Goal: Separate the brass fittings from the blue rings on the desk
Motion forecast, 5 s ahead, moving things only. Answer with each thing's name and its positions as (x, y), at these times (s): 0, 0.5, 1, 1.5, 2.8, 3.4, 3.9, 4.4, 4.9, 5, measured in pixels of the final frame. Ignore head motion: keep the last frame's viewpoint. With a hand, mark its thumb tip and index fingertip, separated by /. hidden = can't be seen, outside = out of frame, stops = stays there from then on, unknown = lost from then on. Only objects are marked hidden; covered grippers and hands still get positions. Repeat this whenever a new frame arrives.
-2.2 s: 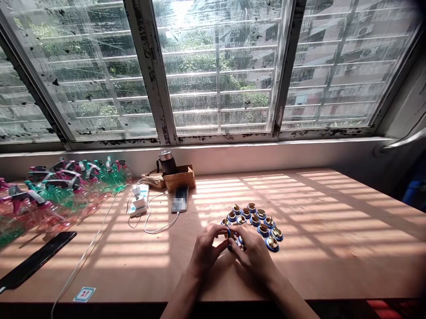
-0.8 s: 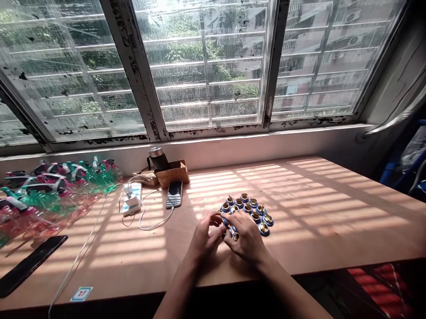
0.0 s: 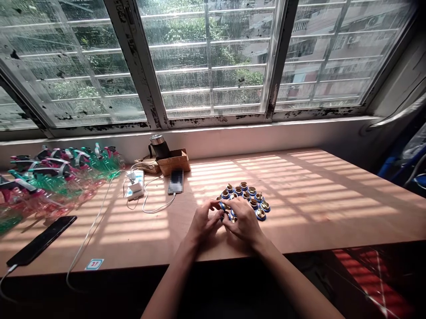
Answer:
right hand: (227, 214)/(220, 201) (227, 214)/(221, 202) (226, 215)/(221, 205) (227, 215)/(221, 204) (227, 215)/(221, 208) (228, 214)/(222, 210) (228, 215)/(221, 206) stops

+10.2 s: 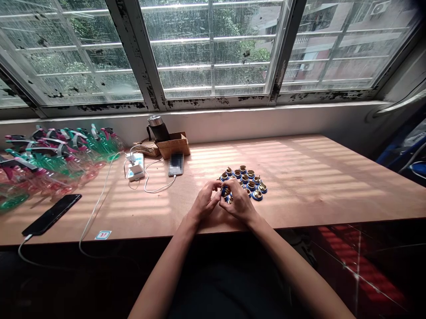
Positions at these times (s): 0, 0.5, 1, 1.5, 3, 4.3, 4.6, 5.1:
brass fitting: (225, 191) (224, 191) (223, 190) (220, 186) (176, 194) (206, 195) (209, 194) (213, 193)
blue ring: (225, 191) (224, 191) (225, 191) (225, 187) (203, 192) hidden hidden hidden
left hand: (220, 193)/(223, 186) (220, 191)/(225, 185) (221, 193)/(221, 188) (220, 192)/(216, 186) (177, 198)/(178, 191) (209, 180)/(209, 202) (216, 181)/(214, 199) (217, 181)/(213, 200)
right hand: (223, 196)/(221, 186) (222, 195)/(221, 185) (224, 196)/(220, 187) (225, 192)/(222, 184) (206, 192)/(199, 188) (206, 204)/(208, 204) (211, 203)/(215, 203) (215, 201)/(218, 202)

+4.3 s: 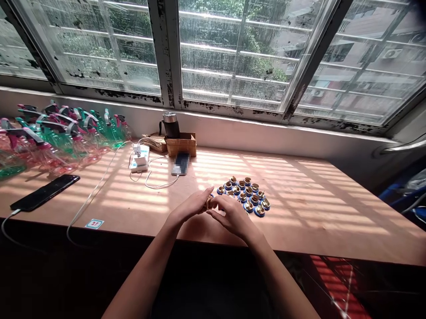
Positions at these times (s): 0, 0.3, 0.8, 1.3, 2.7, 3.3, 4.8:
brass fitting: (210, 201) (213, 201) (218, 201) (221, 202) (182, 192) stops
brass fitting with blue ring: hidden hidden hidden hidden (225, 203) (229, 196) (227, 195)
left hand: (215, 186)/(211, 209) (223, 189)/(217, 207) (224, 189)/(217, 208) (226, 193)/(219, 208) (186, 189)/(181, 186) (220, 188)/(218, 192) (227, 199)/(226, 203)
right hand: (209, 211)/(210, 210) (213, 210)/(217, 211) (218, 209)/(221, 210) (219, 208)/(225, 216) (223, 205)/(225, 198) (224, 199)/(228, 192) (227, 205)/(224, 193)

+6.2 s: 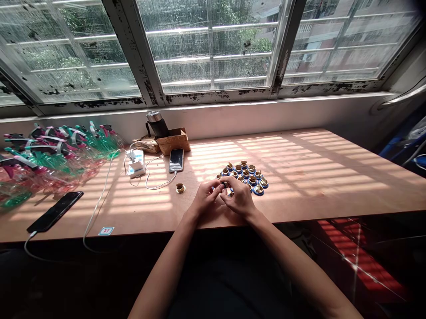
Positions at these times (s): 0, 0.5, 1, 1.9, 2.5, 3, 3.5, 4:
left hand: (225, 187)/(225, 189) (225, 187)/(225, 190) (224, 186)/(225, 188) (223, 185)/(223, 183) stops

